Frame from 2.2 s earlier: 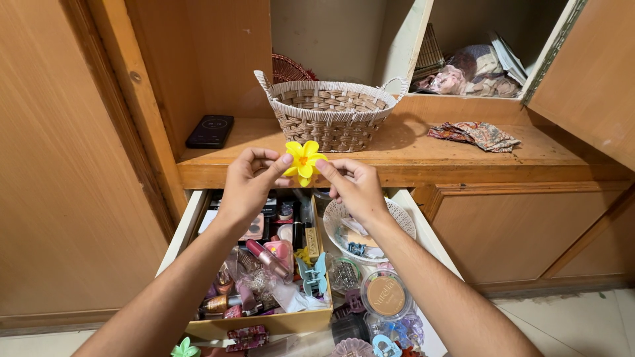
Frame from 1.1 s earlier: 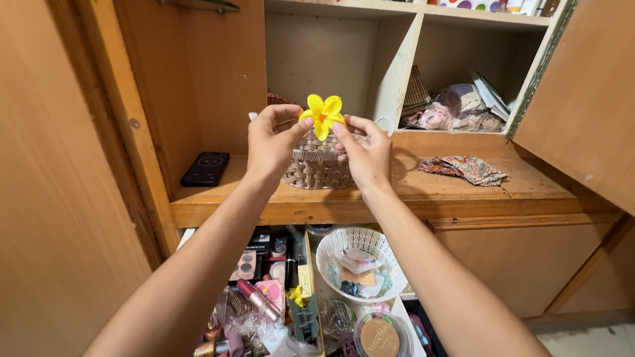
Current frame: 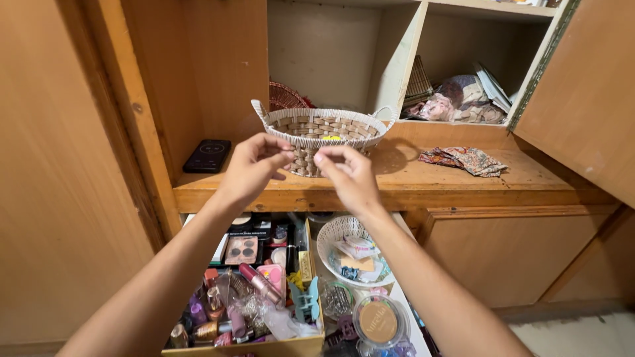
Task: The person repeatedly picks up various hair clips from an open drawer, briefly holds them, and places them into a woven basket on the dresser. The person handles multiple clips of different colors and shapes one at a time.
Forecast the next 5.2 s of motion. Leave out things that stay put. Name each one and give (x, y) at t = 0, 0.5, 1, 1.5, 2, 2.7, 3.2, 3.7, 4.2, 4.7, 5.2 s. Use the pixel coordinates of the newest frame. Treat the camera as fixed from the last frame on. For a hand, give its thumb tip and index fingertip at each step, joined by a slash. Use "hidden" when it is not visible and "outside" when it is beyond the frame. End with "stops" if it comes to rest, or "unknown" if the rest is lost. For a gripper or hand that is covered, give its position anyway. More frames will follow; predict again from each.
light blue butterfly hair clip: (306, 299) (306, 299) (306, 299) (307, 262) (294, 222) (306, 207) (305, 207) (295, 209) (313, 195) (304, 198) (300, 205)
left hand: (288, 155)/(289, 148) (289, 234)/(293, 224) (280, 286)/(302, 263) (293, 255)/(293, 238) (289, 222)/(274, 207) (300, 233)/(288, 188) (291, 230)/(281, 187) (280, 225)/(293, 200) (296, 212)/(280, 189) (294, 213)/(294, 197) (286, 209)/(284, 207)
right hand: (317, 159)/(317, 153) (298, 261)/(298, 253) (310, 286)/(309, 277) (316, 247)/(316, 241) (310, 244)/(312, 207) (314, 223)/(320, 201) (311, 228)/(318, 199) (306, 231)/(321, 186) (318, 209)/(325, 196) (312, 211)/(309, 201) (303, 226)/(295, 209)

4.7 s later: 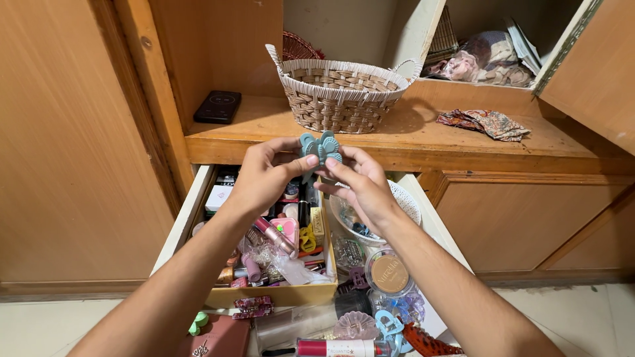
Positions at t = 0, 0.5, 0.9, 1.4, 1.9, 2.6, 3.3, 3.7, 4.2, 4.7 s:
light blue butterfly hair clip: (320, 150) (316, 156) (320, 150) (317, 151) (333, 120) (354, 26) hidden hidden hidden hidden
left hand: (314, 160)/(313, 145) (306, 157)/(303, 156) (313, 161)/(311, 145) (311, 168)/(309, 137) (314, 121)/(306, 100) (342, 35)/(334, 21) (318, 53)/(309, 28) (282, 87)/(282, 73) (285, 170)/(285, 158) (288, 200)/(288, 189)
right hand: (332, 160)/(328, 151) (324, 173)/(314, 158) (336, 162)/(336, 150) (326, 167)/(334, 139) (351, 116)/(355, 105) (371, 24)/(379, 11) (373, 21)/(378, 25) (340, 78)/(352, 66) (309, 185)/(315, 152) (310, 220)/(305, 198)

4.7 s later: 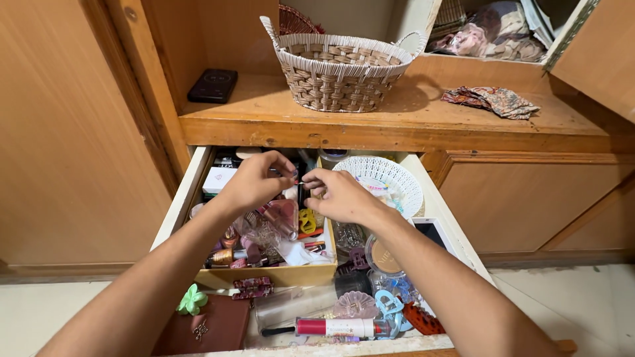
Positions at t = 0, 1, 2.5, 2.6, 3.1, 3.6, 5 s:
yellow flower hair clip with orange center: (307, 220) (309, 216) (306, 156) (307, 153) (309, 149) (309, 149) (312, 140)
left hand: (289, 183)/(289, 172) (289, 205)/(290, 196) (298, 158)/(297, 145) (297, 155)/(295, 143) (298, 155)/(298, 141) (294, 149)/(297, 142) (296, 143)/(297, 136)
right hand: (311, 204)/(306, 181) (317, 219)/(306, 205) (316, 162)/(311, 145) (318, 160)/(314, 141) (322, 155)/(315, 135) (317, 159)/(315, 129) (324, 148)/(322, 132)

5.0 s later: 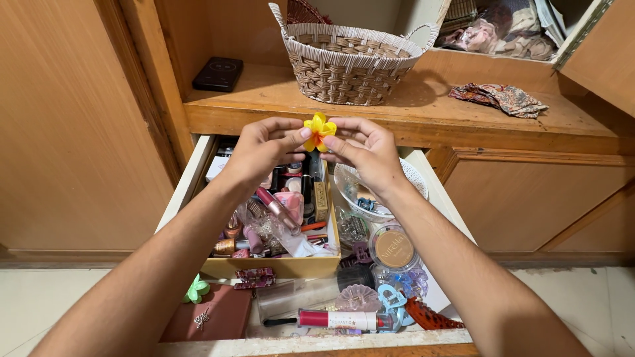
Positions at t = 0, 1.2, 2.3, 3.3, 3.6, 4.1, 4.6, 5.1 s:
yellow flower hair clip with orange center: (319, 132) (320, 131) (324, 120) (340, 68) (361, 30) outside hidden hidden
left hand: (304, 134)/(304, 127) (307, 138)/(309, 125) (315, 127)/(313, 114) (330, 71)/(330, 62) (350, 32)/(348, 25) outside outside (310, 25)/(314, 14)
right hand: (332, 139)/(330, 124) (323, 142)/(320, 133) (335, 133)/(335, 113) (359, 85)/(357, 78) (376, 46)/(375, 39) (374, 3)/outside outside (388, 11)/outside

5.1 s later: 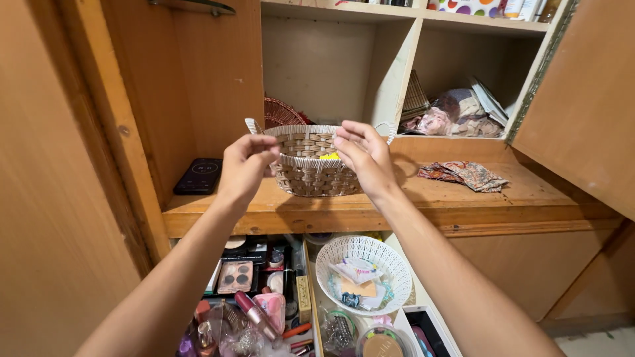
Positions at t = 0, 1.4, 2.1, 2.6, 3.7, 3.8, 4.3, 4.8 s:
small teal flower hair clip: (350, 299) (350, 299) (349, 298) (349, 297) (322, 250) (321, 250) (318, 248) (321, 242)
left hand: (272, 152)/(276, 142) (303, 277)/(307, 263) (323, 294)/(319, 280) (320, 293)/(318, 281) (315, 267)/(316, 251) (315, 268)/(314, 252) (315, 272)/(317, 249) (316, 261)/(317, 246)
right hand: (339, 140)/(343, 123) (340, 277)/(337, 264) (352, 313)/(345, 306) (355, 294)/(349, 287) (329, 279)/(330, 259) (328, 277)/(327, 257) (327, 273)/(325, 255) (325, 272)/(324, 252)

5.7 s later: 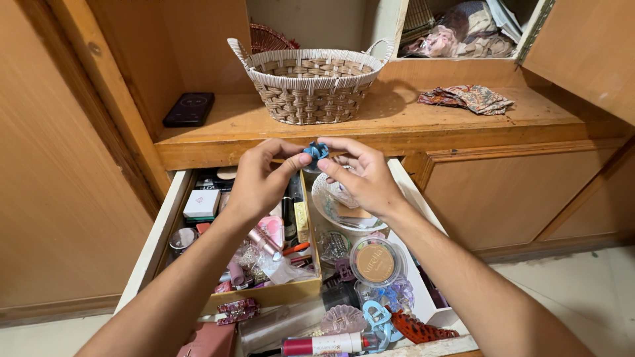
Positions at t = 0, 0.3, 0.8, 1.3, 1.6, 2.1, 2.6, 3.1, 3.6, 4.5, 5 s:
small teal flower hair clip: (316, 153) (315, 155) (316, 154) (315, 153) (310, 151) (311, 144) (307, 122) (311, 34) outside (274, 62) hidden
left hand: (306, 159)/(305, 153) (305, 156)/(303, 158) (309, 161)/(307, 152) (309, 162)/(308, 148) (297, 151)/(305, 141) (304, 152)/(304, 139) (297, 132)/(293, 120) (297, 38)/(294, 31) (293, 2)/outside (257, 7)/(253, 0) (254, 75)/(256, 70)
right hand: (324, 166)/(320, 143) (322, 169)/(317, 140) (325, 165)/(322, 145) (323, 163)/(319, 141) (324, 160)/(321, 146) (327, 151)/(320, 136) (321, 132)/(321, 112) (327, 44)/(328, 35) (319, 5)/outside outside (309, 64)/(310, 58)

